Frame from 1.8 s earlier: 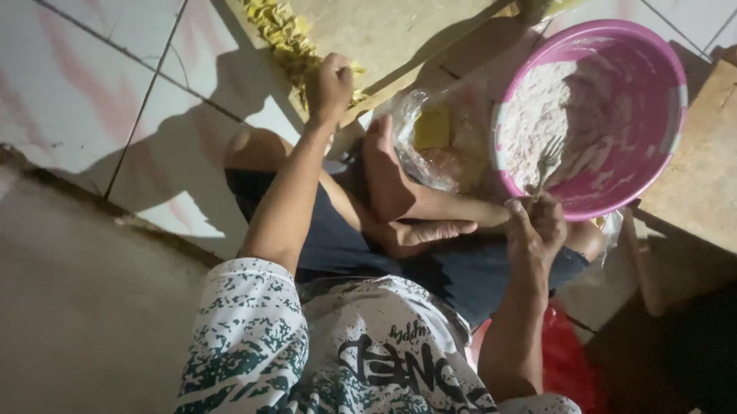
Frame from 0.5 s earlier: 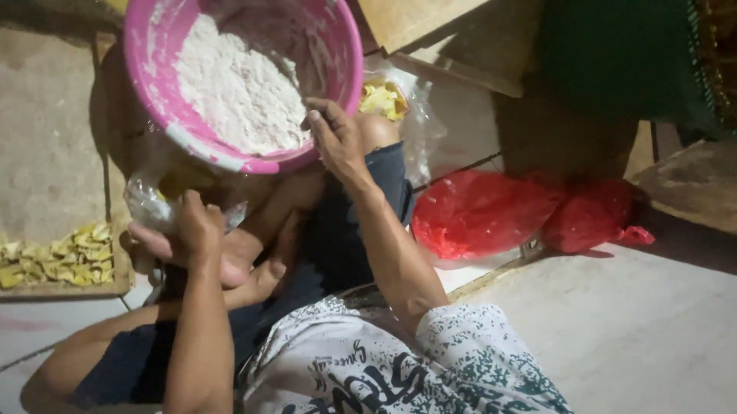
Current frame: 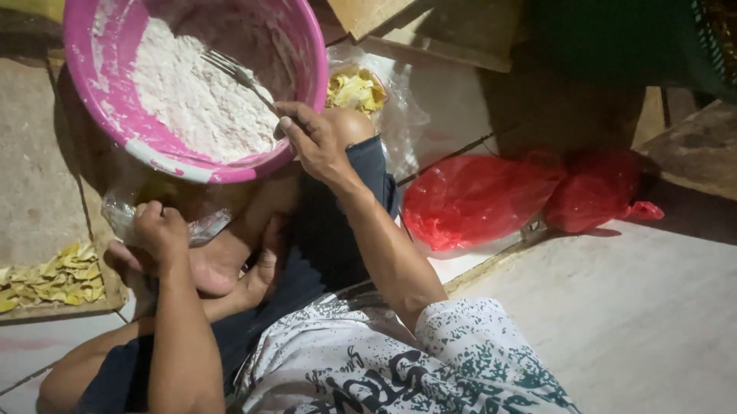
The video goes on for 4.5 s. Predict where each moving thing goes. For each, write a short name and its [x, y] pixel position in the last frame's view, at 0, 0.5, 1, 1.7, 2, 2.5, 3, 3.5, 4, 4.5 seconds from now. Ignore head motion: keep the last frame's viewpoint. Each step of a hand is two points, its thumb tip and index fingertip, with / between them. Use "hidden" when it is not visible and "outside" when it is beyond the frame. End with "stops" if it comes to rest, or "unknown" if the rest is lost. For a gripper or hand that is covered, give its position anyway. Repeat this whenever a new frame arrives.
metal fork: [253, 86] [275, 112] [266, 131] [253, 159] [235, 159] [232, 185] [275, 152] [313, 150] [340, 205] [350, 195]
yellow dumpling wrapper: [168, 193] [132, 216] [156, 221] [177, 191] [204, 167] [180, 189] [189, 206] [269, 202] [331, 219] [335, 218]
left hand: [164, 210]/[164, 214] [124, 201]/[133, 203] [133, 221]/[110, 232] [142, 187]/[163, 179] [162, 174]/[175, 162] [129, 189]/[148, 176] [139, 203]/[165, 192] [256, 240]/[243, 215] [339, 230]/[332, 199] [332, 221]/[330, 212]
right hand: [284, 119]/[274, 107] [296, 124]/[282, 124] [298, 122]/[302, 127] [275, 160]/[272, 153] [272, 183]/[249, 168] [266, 199]/[247, 191] [281, 186]/[282, 180] [303, 194]/[300, 179] [347, 219]/[343, 224] [342, 219]/[342, 211]

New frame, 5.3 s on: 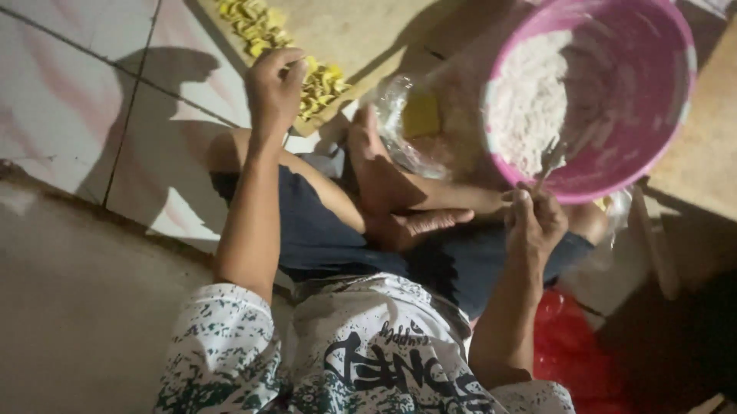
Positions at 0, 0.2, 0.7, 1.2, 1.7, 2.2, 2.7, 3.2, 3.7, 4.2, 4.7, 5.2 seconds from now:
metal fork: [545, 173] [529, 156] [533, 149] [566, 180] [556, 177] [531, 154] [518, 165] [534, 164] [522, 181] [525, 184] [497, 186] [500, 185]
yellow dumpling wrapper: [421, 115] [421, 115] [421, 115] [421, 115] [428, 117] [453, 136] [454, 135] [487, 136] [493, 141] [500, 150] [488, 149] [481, 147]
left hand: [300, 62]/[301, 51] [302, 57]/[304, 43] [317, 63]/[310, 40] [428, 126]/[420, 127] [421, 105]/[417, 109] [448, 117]/[426, 114] [460, 110]/[456, 110] [488, 110]/[492, 115] [488, 124]/[482, 124] [500, 132]/[500, 128] [484, 130]/[498, 139] [481, 132]/[480, 134]
right hand: [522, 189]/[519, 186] [508, 171]/[504, 172] [514, 170]/[511, 170] [545, 193]/[535, 196] [559, 187]/[550, 185] [545, 176]/[532, 167] [530, 179]/[520, 176] [543, 197]/[539, 183] [528, 215]/[529, 203] [541, 223]/[534, 209] [513, 215]/[503, 202] [515, 213]/[506, 200]

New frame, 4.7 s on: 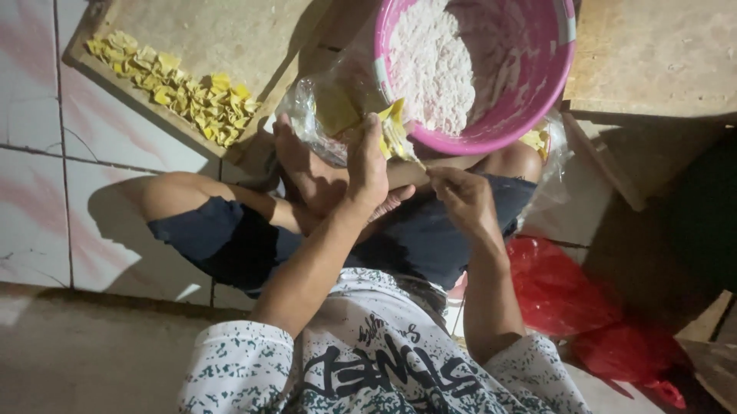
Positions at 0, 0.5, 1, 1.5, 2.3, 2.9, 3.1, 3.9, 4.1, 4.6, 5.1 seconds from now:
metal fork: [415, 159] [415, 157] [424, 163] [447, 125] [420, 149] [417, 167] [465, 147] [468, 147] [453, 148] [386, 126] [445, 121]
yellow dumpling wrapper: [390, 127] [388, 127] [387, 135] [372, 130] [383, 123] [373, 126] [386, 137] [429, 171] [416, 172] [357, 160] hidden
left hand: [374, 110]/[397, 114] [376, 113]/[383, 115] [364, 106]/[376, 115] [355, 107]/[363, 113] [363, 104]/[369, 104] [351, 110]/[357, 112] [367, 123]/[371, 124] [410, 179]/[416, 170] [409, 177]/[408, 170] [363, 164]/[364, 158] [205, 83]/[212, 91]
right hand: [437, 182]/[425, 172] [437, 180]/[426, 170] [453, 180]/[444, 174] [469, 145]/[456, 137] [446, 172]/[437, 161] [443, 186]/[433, 179] [442, 175]/[455, 168] [431, 172]/[439, 161] [418, 171]/[427, 164] [366, 159]/[386, 162] [432, 155]/[434, 156]

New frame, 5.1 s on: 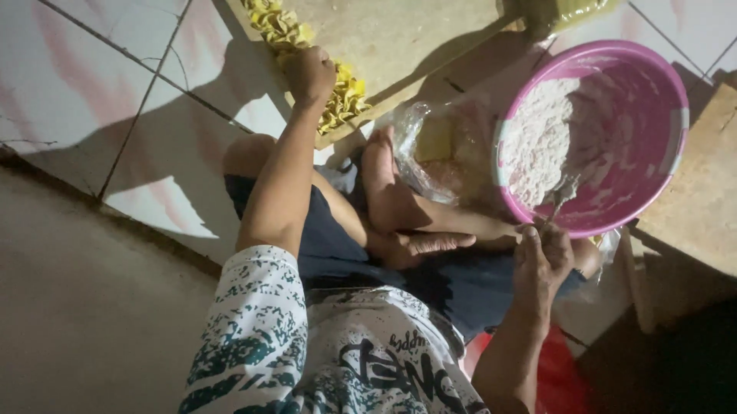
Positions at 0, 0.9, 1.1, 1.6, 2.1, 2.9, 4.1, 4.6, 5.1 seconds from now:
metal fork: [558, 204] [591, 223] [543, 210] [536, 197] [548, 206] [529, 209] [525, 187] [535, 211] [507, 213]
yellow dumpling wrapper: [434, 140] [454, 143] [442, 146] [484, 165] [481, 162] [527, 189] [476, 164] [492, 170] [506, 185]
left hand: [323, 63]/[328, 73] [449, 151]/[451, 151] [430, 124]/[420, 131] [486, 144]/[479, 152] [486, 140]/[478, 141] [533, 167]/[524, 171] [471, 142]/[466, 143] [485, 145]/[483, 150] [510, 164]/[504, 164]
right hand: [531, 226]/[533, 229] [579, 277]/[585, 230] [552, 222]/[545, 213] [547, 225]/[544, 226] [557, 224]/[554, 213] [543, 237]/[539, 226] [538, 207]/[527, 202] [546, 236]/[543, 231] [518, 241]/[512, 229]

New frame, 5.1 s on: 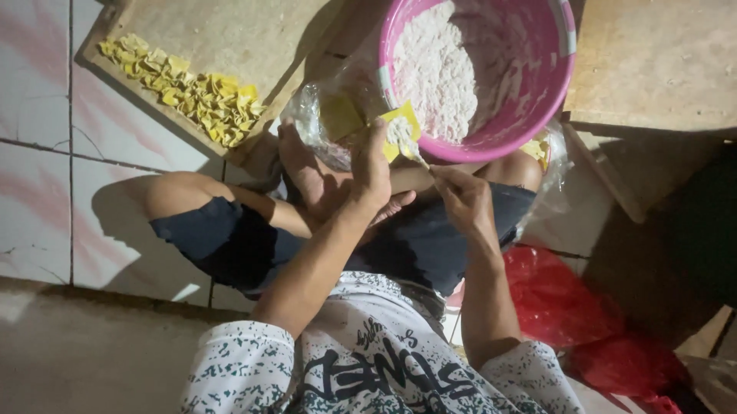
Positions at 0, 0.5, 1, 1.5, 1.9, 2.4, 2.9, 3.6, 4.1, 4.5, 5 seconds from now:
metal fork: [419, 159] [470, 144] [482, 150] [424, 154] [406, 130] [429, 134] [457, 133] [442, 115] [449, 137] [438, 136] [429, 128]
yellow dumpling wrapper: [398, 131] [398, 146] [429, 168] [405, 175] [336, 147] hidden hidden hidden hidden hidden hidden
yellow dumpling wrapper: [341, 117] [341, 117] [341, 117] [341, 117] [341, 117] [341, 117] [341, 117] [345, 132] [369, 131] [368, 129] [390, 121]
left hand: [385, 110]/[393, 113] [379, 129]/[384, 133] [419, 177]/[420, 159] [399, 175]/[403, 166] [357, 151]/[354, 144] [207, 78]/[209, 73] [338, 126]/[334, 125] [327, 112]/[330, 121] [366, 106]/[367, 119] [358, 105]/[364, 114] [372, 100]/[383, 99]
right hand: [440, 181]/[431, 172] [444, 172]/[456, 167] [443, 169]/[452, 163] [416, 179]/[424, 178] [404, 162]/[407, 163] [429, 157]/[421, 165] [457, 159]/[454, 157] [465, 132]/[450, 125] [470, 147]/[467, 147] [449, 146]/[440, 138] [443, 159]/[442, 143]

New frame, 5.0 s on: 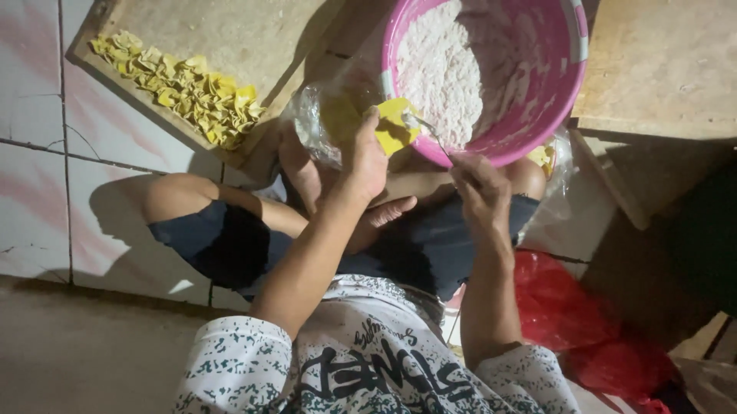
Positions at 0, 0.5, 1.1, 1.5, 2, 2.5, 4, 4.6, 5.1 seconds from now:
metal fork: [435, 138] [438, 163] [455, 145] [452, 169] [488, 173] [431, 168] [456, 150] [437, 132] [439, 129]
yellow dumpling wrapper: [394, 125] [421, 131] [421, 141] [432, 145] [421, 130] [419, 137] [414, 183] [227, 57] hidden
left hand: [376, 106]/[387, 104] [412, 116]/[419, 123] [398, 122]/[404, 121] [405, 124]/[406, 120] [402, 100]/[404, 91] [410, 118]/[416, 118] [401, 193]/[403, 182] [212, 61]/[216, 54] [189, 64]/[192, 51]
right hand: [448, 170]/[447, 154] [453, 190]/[447, 177] [461, 183]/[463, 171] [456, 188]/[461, 179] [493, 206]/[490, 188] [446, 199]/[440, 180] [418, 182]/[431, 168] [418, 168]/[432, 145] [429, 167]/[433, 150]

